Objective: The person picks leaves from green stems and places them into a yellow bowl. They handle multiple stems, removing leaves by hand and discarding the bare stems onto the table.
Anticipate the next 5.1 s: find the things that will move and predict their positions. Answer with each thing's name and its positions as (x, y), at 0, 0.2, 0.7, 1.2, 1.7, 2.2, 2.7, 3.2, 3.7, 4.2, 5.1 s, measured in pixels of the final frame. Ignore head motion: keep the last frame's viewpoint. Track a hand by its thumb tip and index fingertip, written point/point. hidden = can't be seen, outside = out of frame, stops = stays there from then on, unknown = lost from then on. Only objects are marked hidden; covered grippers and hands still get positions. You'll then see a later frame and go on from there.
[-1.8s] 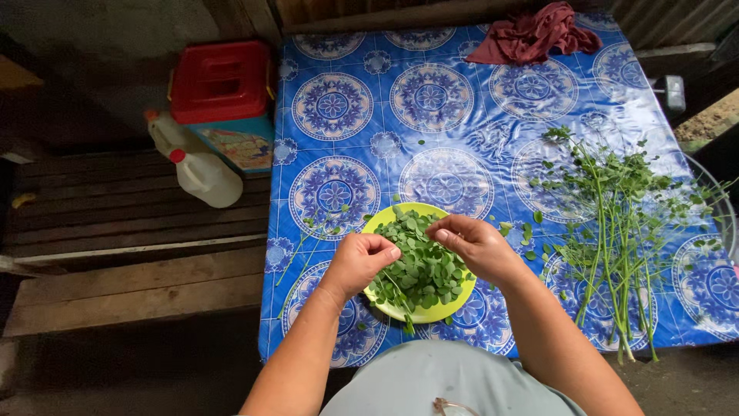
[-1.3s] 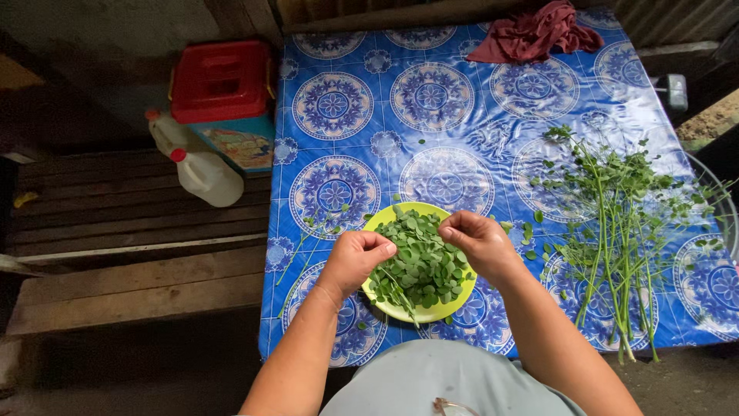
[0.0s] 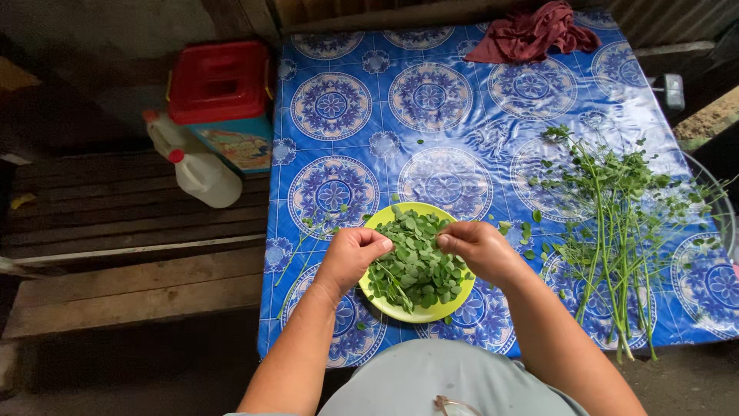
small leafy green sprig: (390, 275) (390, 273) (392, 266) (402, 262) (394, 263) (389, 234) (385, 229) (385, 229) (389, 233) stops
left hand: (390, 244)/(393, 250) (395, 242)/(397, 249) (384, 229)/(387, 234) (402, 249)/(401, 252) (413, 256)/(414, 256) (386, 225)/(388, 231) (379, 223)/(379, 231) (378, 222)/(378, 232) (389, 229)/(391, 235) (383, 221)/(382, 230) (388, 224)/(387, 235)
right hand: (438, 241)/(436, 244) (419, 255)/(416, 248) (423, 245)/(408, 242) (425, 246)/(422, 250) (423, 250)/(427, 260) (437, 238)/(424, 242) (418, 257)/(419, 261) (416, 249)/(418, 253) (415, 241)/(416, 237) (402, 250)/(407, 243) (405, 252)/(413, 255)

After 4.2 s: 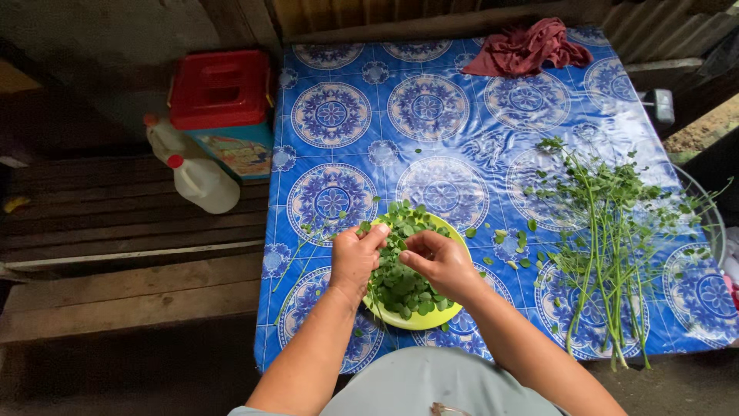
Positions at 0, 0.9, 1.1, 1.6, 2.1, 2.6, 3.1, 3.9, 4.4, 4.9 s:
small leafy green sprig: (388, 236) (391, 238) (387, 243) (384, 243) (389, 251) stops
left hand: (384, 227)/(383, 236) (389, 230)/(388, 241) (386, 238)/(385, 242) (382, 235)/(383, 242) (393, 250)/(393, 257) (394, 256)/(394, 262) (403, 262)/(399, 268) (394, 256)/(393, 261) (398, 257)/(392, 266) (390, 243)/(388, 248)
right hand: (402, 256)/(407, 249) (405, 258)/(413, 262) (416, 254)/(418, 244) (414, 262)/(415, 262) (424, 244)/(417, 244) (424, 239)/(421, 244) (425, 237)/(419, 244) (426, 252)/(420, 251) (410, 255)/(409, 258) (416, 257)/(410, 256)

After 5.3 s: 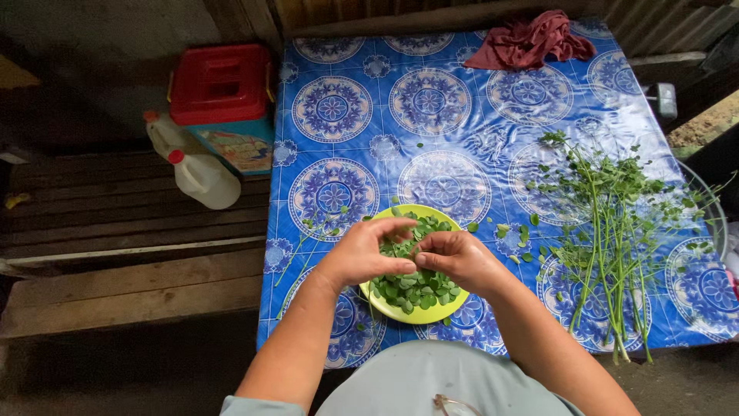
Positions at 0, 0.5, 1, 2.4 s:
small leafy green sprig: (398, 254) (391, 258) (374, 263) (370, 260)
left hand: (410, 269)/(414, 224) (410, 248)/(410, 249) (398, 242)/(399, 248) (392, 235)/(393, 240)
right hand: (417, 258)/(415, 260) (428, 248)/(423, 252) (426, 249)/(420, 245) (414, 250)/(417, 252)

